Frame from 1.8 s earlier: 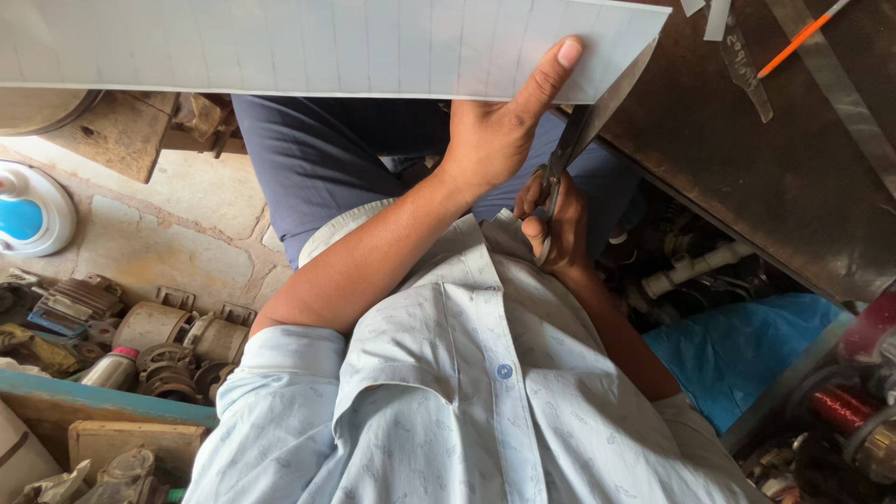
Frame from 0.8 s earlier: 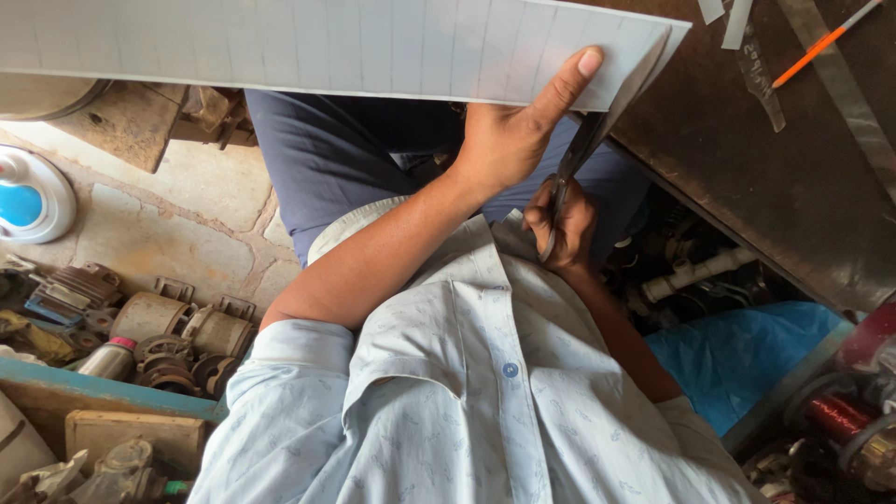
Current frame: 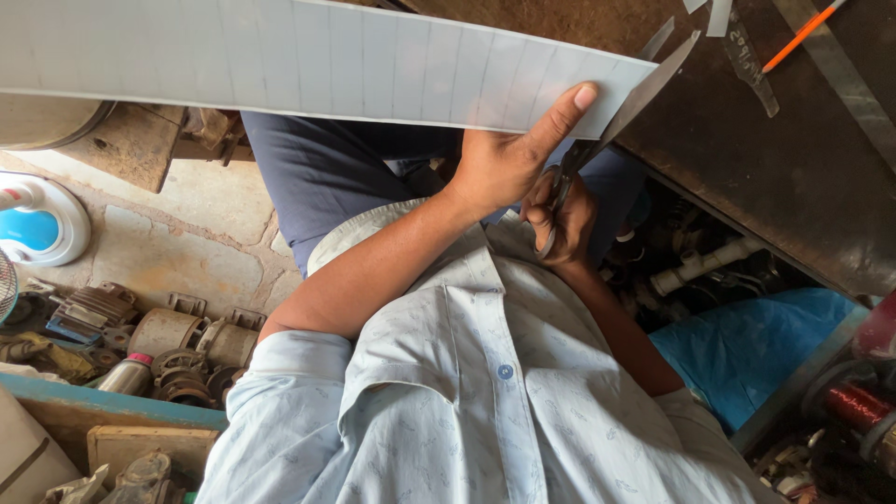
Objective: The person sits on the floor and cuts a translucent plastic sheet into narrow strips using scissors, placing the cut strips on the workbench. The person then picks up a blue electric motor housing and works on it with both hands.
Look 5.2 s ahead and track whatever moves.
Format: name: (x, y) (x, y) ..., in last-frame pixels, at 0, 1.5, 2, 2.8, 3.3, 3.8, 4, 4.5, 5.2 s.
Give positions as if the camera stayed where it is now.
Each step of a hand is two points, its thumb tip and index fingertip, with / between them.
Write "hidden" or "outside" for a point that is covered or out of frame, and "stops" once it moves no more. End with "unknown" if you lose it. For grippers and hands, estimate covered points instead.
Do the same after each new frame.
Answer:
translucent lined plastic sheet: (322, 63) (333, 50) (330, 56) (320, 56) (315, 66) (307, 57) (318, 41) (299, 46) (308, 60)
large metal scissors: (582, 151) (567, 139) (567, 139) (572, 139) (575, 144) (576, 138) (579, 135) (556, 130) (559, 132)
left hand: (584, 101)/(583, 96) (575, 49)/(580, 43) (579, 56)/(578, 50) (580, 76)/(572, 72) (583, 93)/(582, 95) (578, 91)/(568, 91) (557, 68)/(552, 70) (529, 31)/(539, 26) (553, 43)/(563, 49)
right hand: (532, 214)/(540, 195) (523, 227)/(529, 188) (523, 223)/(531, 192) (530, 212)/(533, 185) (524, 201)/(525, 182) (547, 193)/(544, 174) (551, 180)/(546, 170) (520, 221)/(521, 177) (522, 219)/(525, 180)

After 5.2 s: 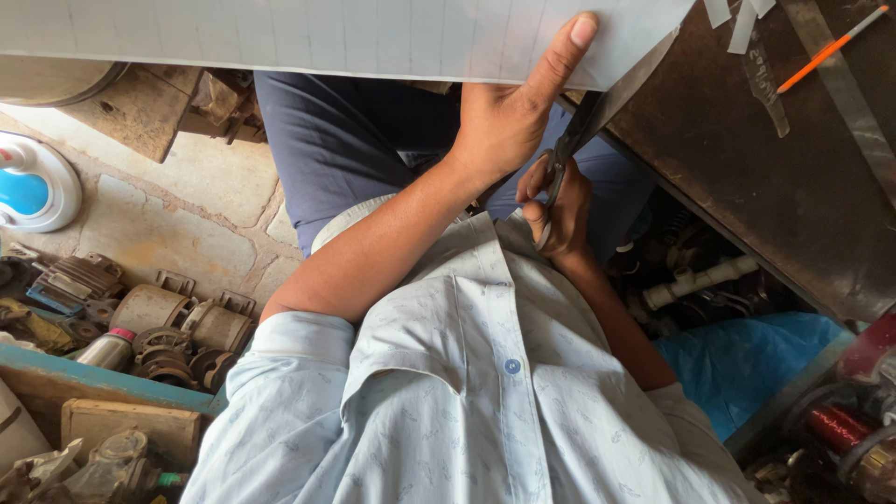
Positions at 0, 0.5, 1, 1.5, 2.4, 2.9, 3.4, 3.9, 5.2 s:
translucent lined plastic sheet: (336, 36) (324, 27) (342, 35) (325, 35) (363, 14) (349, 24) (339, 30) (335, 31) (389, 26)
left hand: (582, 41)/(589, 50) (575, 42)/(580, 52) (590, 83)/(578, 112) (596, 84)/(590, 88) (557, 23)/(561, 25) (576, 21)/(582, 22) (586, 24)/(591, 35) (581, 30)/(587, 37) (591, 73)/(582, 74)
right hand: (531, 217)/(535, 180) (519, 203)/(531, 190) (535, 211)/(537, 175) (536, 204)/(539, 183) (543, 211)/(538, 173) (525, 214)/(529, 180) (522, 203)/(530, 181) (514, 187)/(526, 182) (555, 183)/(549, 170)

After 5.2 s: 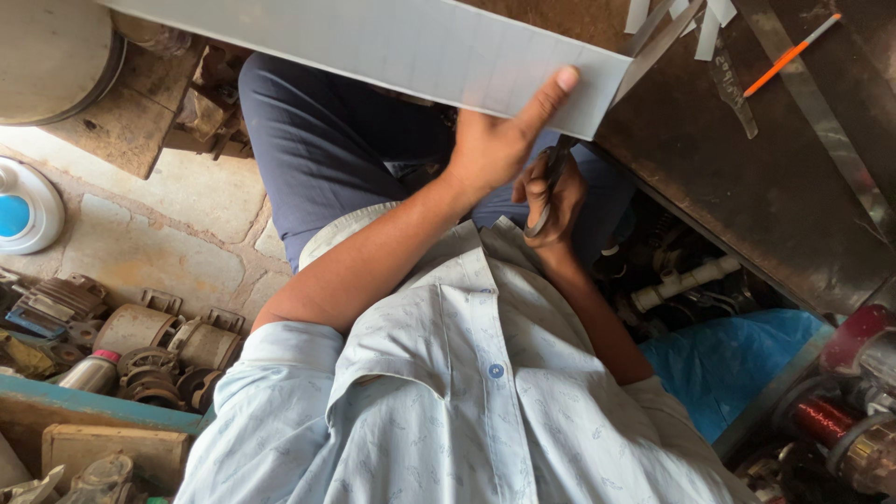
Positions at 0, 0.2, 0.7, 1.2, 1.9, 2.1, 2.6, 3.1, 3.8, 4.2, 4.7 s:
translucent lined plastic sheet: (371, 39) (365, 35) (324, 38) (324, 45) (337, 53) (347, 60) (339, 57) (391, 45) (352, 42) stops
large metal scissors: (568, 140) (568, 136) (539, 125) (546, 126) (557, 135) (560, 144) (559, 139) (568, 133) (545, 126) stops
left hand: (567, 81)/(559, 82) (557, 66)/(551, 73) (530, 22)/(539, 33) (541, 28)/(549, 53) (560, 70)/(553, 75) (567, 85)/(562, 93) (559, 82)/(557, 90) (544, 69)/(540, 65) (539, 29)/(548, 42) (541, 31)/(548, 45) (543, 30)/(549, 59)
right hand: (538, 188)/(533, 176) (537, 180)/(532, 176) (504, 218)/(506, 184) (505, 207)/(509, 185) (517, 205)/(515, 169) (519, 209)/(517, 174) (507, 184)/(518, 186) (536, 181)/(531, 169) (506, 211)/(505, 177) (502, 202)/(507, 180) (500, 198)/(509, 183)

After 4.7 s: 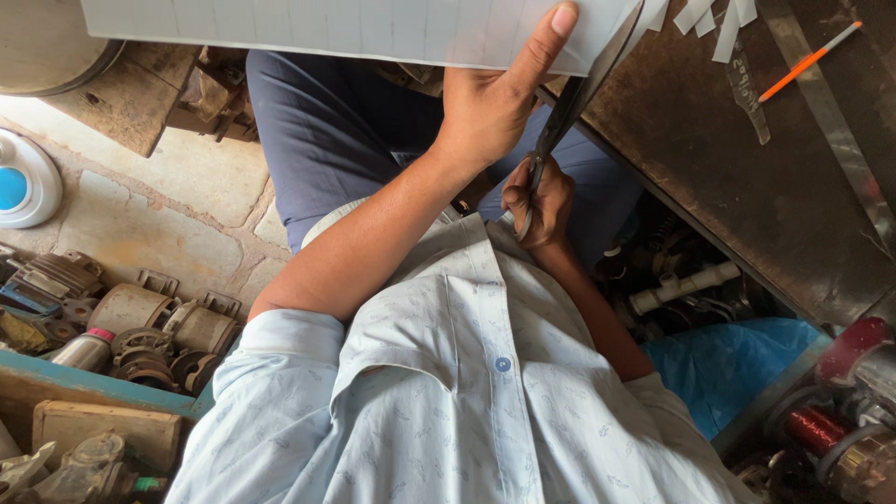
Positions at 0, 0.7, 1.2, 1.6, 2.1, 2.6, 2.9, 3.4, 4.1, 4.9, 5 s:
translucent lined plastic sheet: (361, 29) (389, 45) (381, 41) (444, 31) (376, 19) (379, 26) (381, 29) (380, 32) (373, 31) (388, 42) (388, 38)
large metal scissors: (559, 119) (578, 136) (574, 128) (584, 130) (560, 123) (549, 121) (549, 122) (551, 122) (550, 118) (566, 128) (567, 125)
left hand: (562, 22)/(565, 53) (584, 78)/(579, 70) (578, 74)/(572, 73) (576, 65)/(569, 60) (535, 14)/(544, 10) (554, 23)/(558, 38) (555, 25)/(560, 38) (561, 31)/(562, 55) (555, 29)/(558, 53) (570, 73)/(565, 69) (569, 70)/(563, 66)
right hand: (507, 193)/(516, 179) (528, 200)/(529, 160) (523, 180)/(525, 171) (541, 182)/(541, 173) (524, 210)/(516, 166) (507, 206)/(510, 176) (506, 207)/(508, 173) (507, 202)/(509, 175) (497, 180)/(510, 177) (512, 182)/(517, 176) (507, 175)/(518, 178)

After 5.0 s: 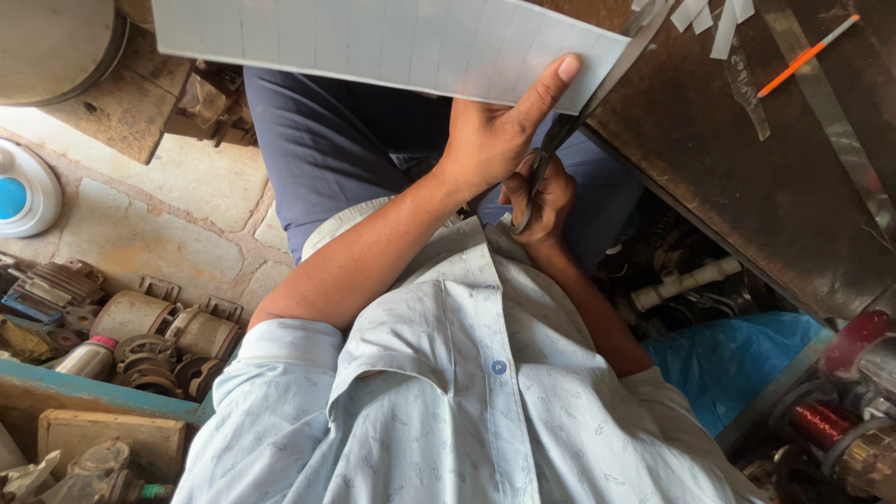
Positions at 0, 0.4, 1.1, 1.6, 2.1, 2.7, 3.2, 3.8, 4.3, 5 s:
translucent lined plastic sheet: (385, 42) (414, 13) outside (377, 23) (381, 35) (379, 35) (411, 52) (434, 48) (388, 22) (391, 29)
large metal scissors: (566, 125) (565, 122) (526, 112) (536, 122) (541, 122) (544, 114) (562, 130) (567, 127) (546, 116) (538, 114)
left hand: (567, 70)/(561, 66) (556, 57)/(551, 61) outside (550, 20)/(552, 24) (556, 27)/(562, 36) (557, 20)/(563, 24) (575, 73)/(567, 72) (572, 84)/(559, 88) (517, 5)/(520, 13) (544, 15)/(545, 40)
right hand: (507, 176)/(518, 179) (530, 173)/(529, 162) (487, 202)/(490, 173) (498, 207)/(500, 180) (501, 198)/(503, 176) (492, 178)/(503, 179) (514, 185)/(513, 155) (537, 174)/(526, 163) (514, 197)/(505, 163) (494, 193)/(498, 171)

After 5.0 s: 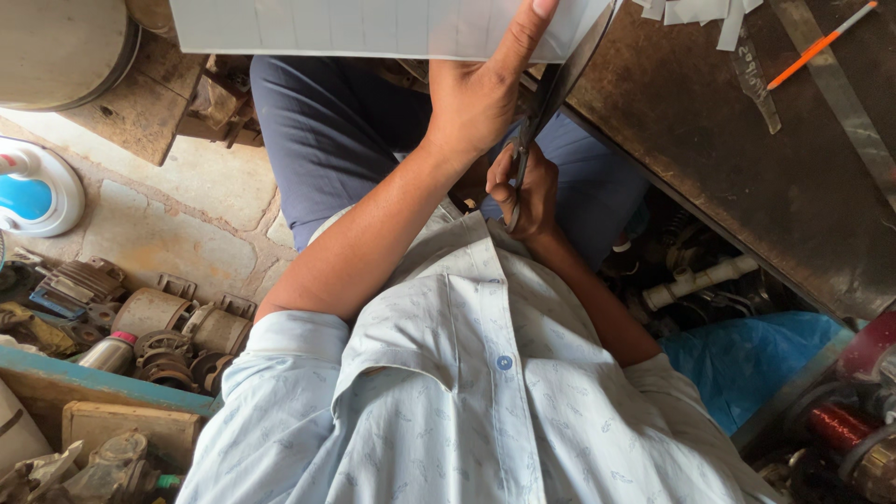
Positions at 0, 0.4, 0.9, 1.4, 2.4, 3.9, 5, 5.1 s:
translucent lined plastic sheet: (389, 28) (393, 35) (397, 39) (391, 28) (409, 45) (425, 31) (447, 52) (448, 49)
large metal scissors: (540, 111) (545, 111) (546, 112) (545, 108) (553, 121) (544, 108) (564, 127) (564, 126)
left hand: (541, 10)/(544, 36) (550, 15)/(557, 31) (555, 20)/(561, 28) (545, 17)/(548, 25) (558, 63)/(551, 78) (562, 15)/(562, 19) (581, 75)/(573, 72) (582, 74)/(576, 72)
right hand: (496, 191)/(502, 169) (498, 188)/(505, 170) (497, 188)/(508, 171) (487, 179)/(502, 171) (496, 164)/(510, 170) (501, 190)/(504, 165) (513, 182)/(521, 137) (508, 173)/(515, 148)

